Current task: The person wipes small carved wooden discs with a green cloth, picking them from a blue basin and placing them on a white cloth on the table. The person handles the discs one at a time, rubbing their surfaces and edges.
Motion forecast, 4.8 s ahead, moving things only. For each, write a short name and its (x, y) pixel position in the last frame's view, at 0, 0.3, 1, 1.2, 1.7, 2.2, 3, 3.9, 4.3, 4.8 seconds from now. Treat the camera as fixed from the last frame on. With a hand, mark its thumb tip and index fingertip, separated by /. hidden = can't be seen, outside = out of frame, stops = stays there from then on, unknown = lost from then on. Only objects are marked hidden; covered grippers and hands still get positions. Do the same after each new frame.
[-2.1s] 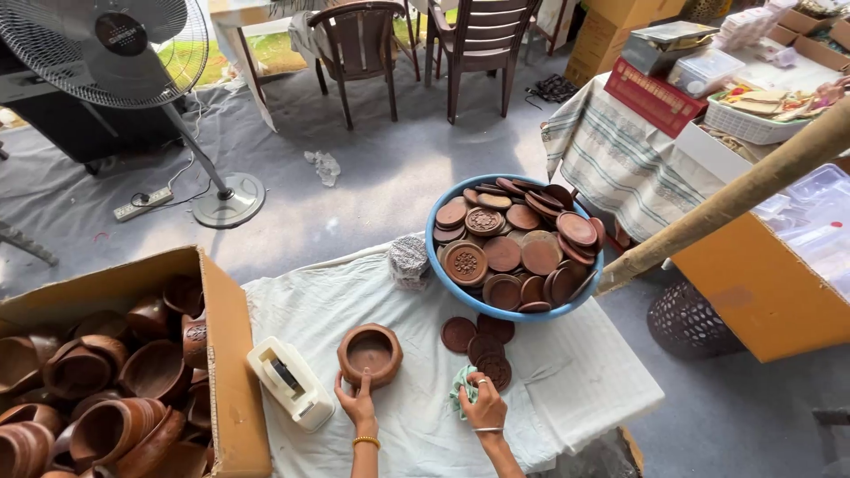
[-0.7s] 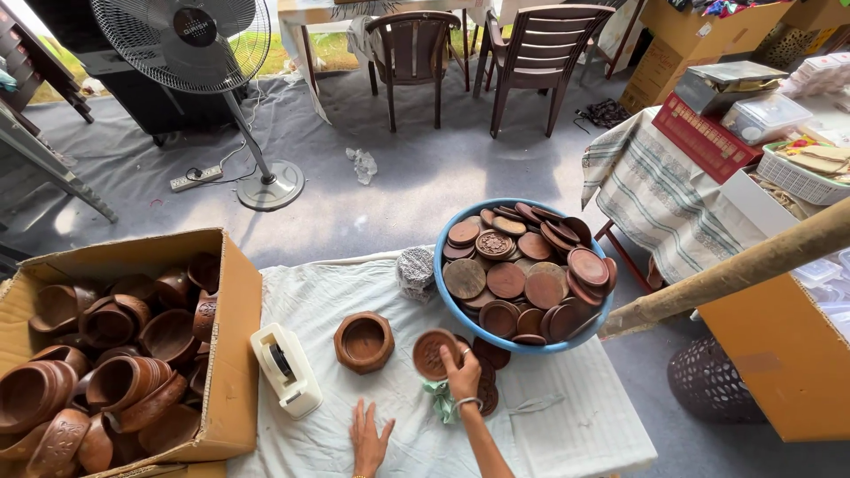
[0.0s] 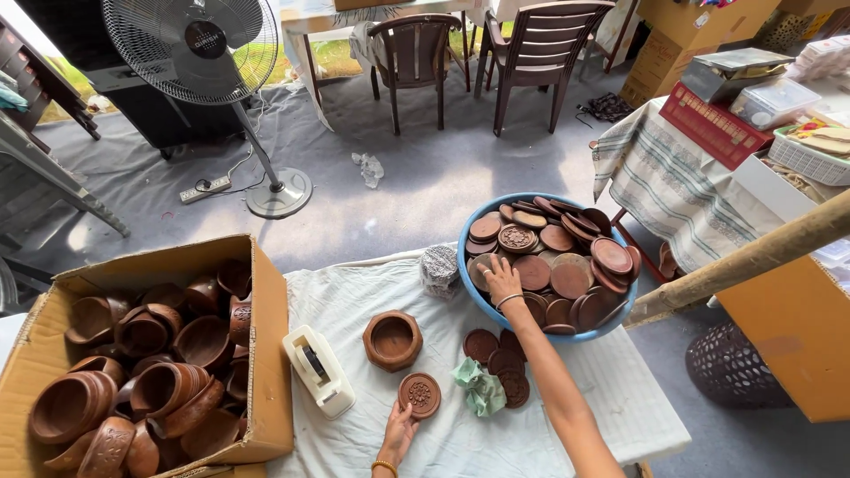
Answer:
brown carved wooden disc with rim: (420, 394) (421, 396) (422, 405) (421, 416) (404, 426) hidden hidden hidden hidden hidden
plain tan wooden disc: (482, 271) (486, 267) (423, 363) (401, 349) (407, 402) stops
left hand: (410, 401)/(411, 389) (411, 399)/(414, 391) (406, 406)/(413, 400) (405, 415)/(412, 409) (385, 413)/(397, 404) (402, 412)/(403, 405) stops
right hand: (496, 290)/(479, 261) (488, 286)/(483, 262) (440, 358)/(440, 358) (418, 349)/(421, 346) (424, 398)/(427, 389) (456, 359)/(456, 350) (546, 286)/(581, 261) (552, 267)/(583, 255) (557, 267)/(583, 261) (552, 255)/(555, 250)

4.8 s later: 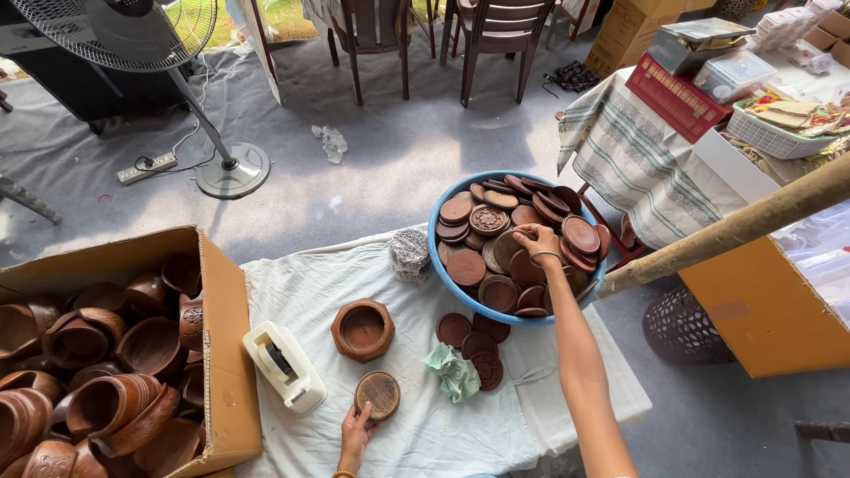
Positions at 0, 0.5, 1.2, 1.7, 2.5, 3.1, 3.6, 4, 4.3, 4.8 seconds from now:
tan carved wooden disc: (493, 255) (493, 255) (492, 258) (453, 289) (335, 431) (345, 427) (388, 410) (372, 408) (376, 404) (377, 399)
right hand: (512, 237)/(515, 231) (496, 260)/(520, 233) (492, 264)/(529, 238) (477, 258)/(478, 250) (389, 423)/(376, 417) (398, 399)/(399, 386) (408, 400)/(410, 382) (411, 384)/(409, 375) (491, 290)/(490, 284) (485, 264)/(517, 238)

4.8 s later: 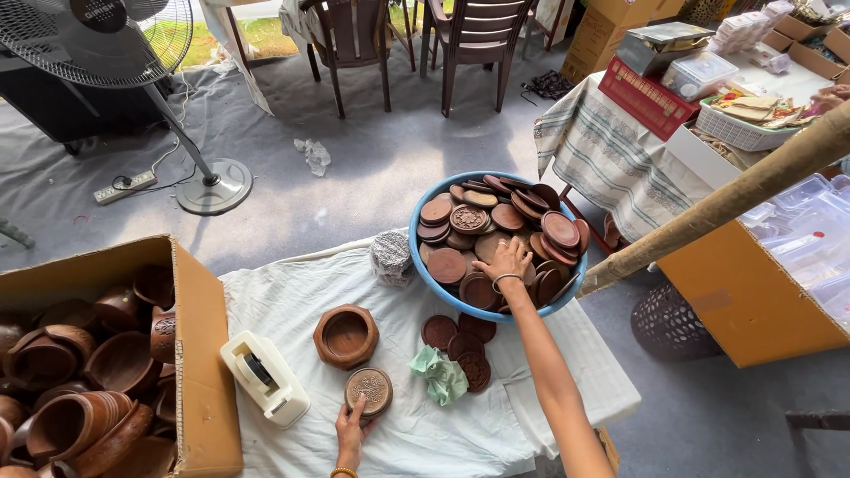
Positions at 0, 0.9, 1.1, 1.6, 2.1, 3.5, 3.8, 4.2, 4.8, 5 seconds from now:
small flower-carved wooden disc: hidden hidden hidden hidden hidden (365, 390) (358, 400) (362, 401) (373, 391) (390, 349)
right hand: (473, 263)/(503, 236) (471, 250)/(493, 237) (472, 245)/(493, 237) (469, 249)/(495, 232) (476, 241)/(479, 241) (360, 423)/(378, 360) (361, 432)/(362, 362) (363, 431)/(361, 368) (368, 417)/(372, 359) (375, 376)/(395, 322)

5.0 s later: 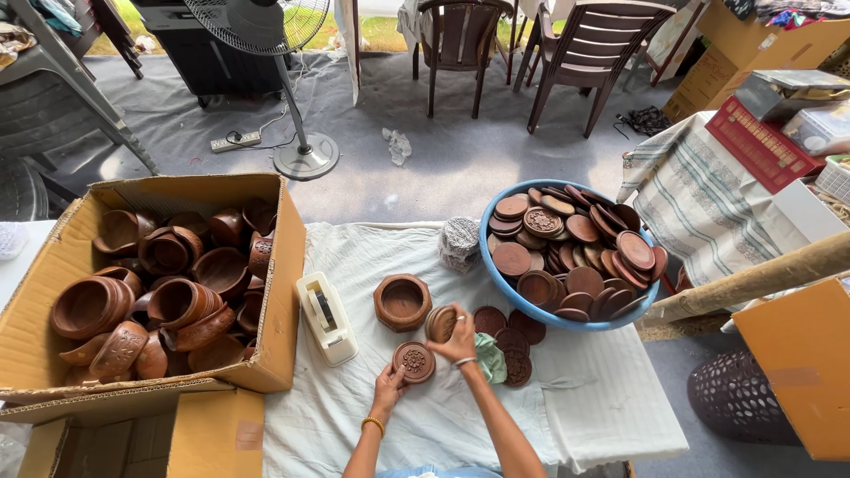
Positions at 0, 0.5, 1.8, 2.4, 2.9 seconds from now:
green cloth: (490, 358) (490, 358) (413, 363) (420, 372) (405, 373)
small flower-carved wooden disc: (445, 323) (450, 298) (441, 280) stops
left hand: (403, 364)/(406, 357) (404, 364)/(407, 358) (410, 379)/(404, 354) (415, 386)/(397, 348) (418, 395)/(398, 347)
right hand: (425, 345)/(453, 301) (444, 323)/(459, 275) (418, 382)/(405, 363) (428, 382)/(420, 372) (412, 381)/(402, 369)

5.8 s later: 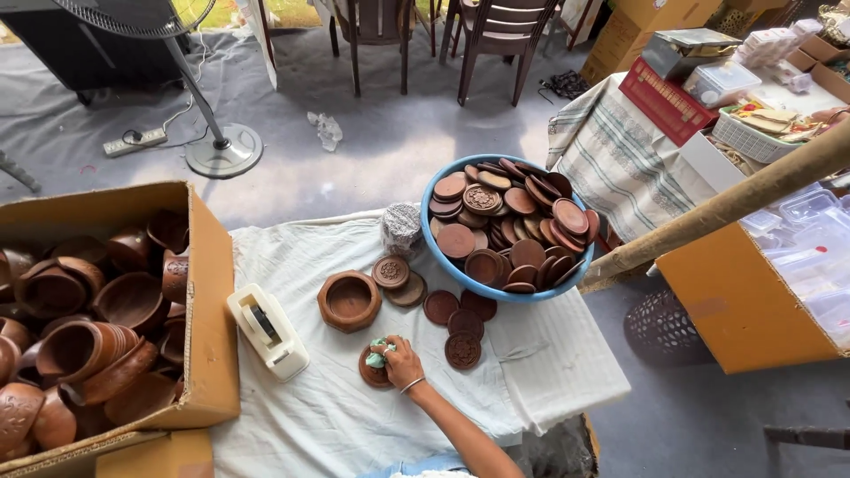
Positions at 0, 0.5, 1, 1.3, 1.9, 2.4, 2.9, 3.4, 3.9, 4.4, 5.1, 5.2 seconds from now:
green cloth: (379, 355) (371, 365) (368, 371) (378, 349) (386, 341) (377, 348) (375, 349) (380, 355) (373, 358) (376, 352) (380, 352) (379, 362)
brown carved wooden disc with rim: (376, 368) (374, 371) (380, 355) (384, 349) (383, 351) (380, 362) (378, 365) (379, 361) (378, 360) (379, 362) (381, 357) (384, 351)
left hand: outside/(402, 455) (389, 394)/(348, 348) (374, 380)/(356, 342) (391, 381)/(365, 343) (396, 377)/(366, 341) (399, 386)/(365, 340) (398, 388)/(364, 341) (396, 387)/(361, 343) stops
right hand: (387, 360)/(373, 347) (383, 367)/(369, 351) (374, 380)/(359, 367) (389, 351)/(377, 340) (397, 345)/(390, 328) (389, 349)/(380, 339) (383, 347)/(372, 341) (388, 357)/(379, 342) (382, 364)/(368, 357) (388, 358)/(375, 348) (386, 359)/(376, 346) (379, 372)/(366, 359)

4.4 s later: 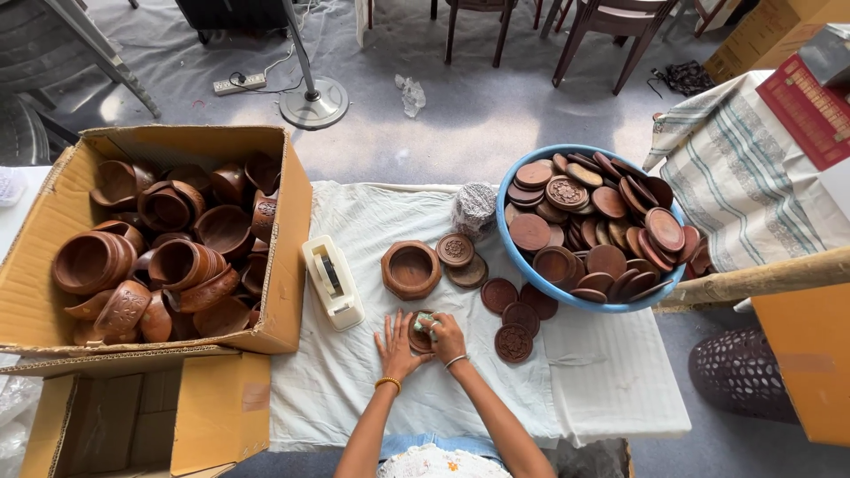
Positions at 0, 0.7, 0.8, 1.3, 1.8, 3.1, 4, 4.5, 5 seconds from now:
green cloth: (421, 323) (425, 324) (423, 333) (426, 319) (422, 323) (423, 327) (434, 321) stops
left hand: (436, 357)/(409, 310) (434, 354)/(410, 310) (432, 356)/(410, 310) (438, 357)/(412, 311) (437, 355)/(413, 310) (436, 352)/(413, 309) (436, 351)/(414, 308) (438, 350)/(410, 310) (440, 340)/(432, 322)
right hand: (431, 332)/(421, 319) (430, 332)/(423, 318) (422, 343)/(411, 328) (439, 330)/(424, 313) (435, 334)/(422, 318) (432, 339)/(420, 322) (440, 333)/(428, 317) (449, 336)/(438, 312) (445, 330)/(433, 308)

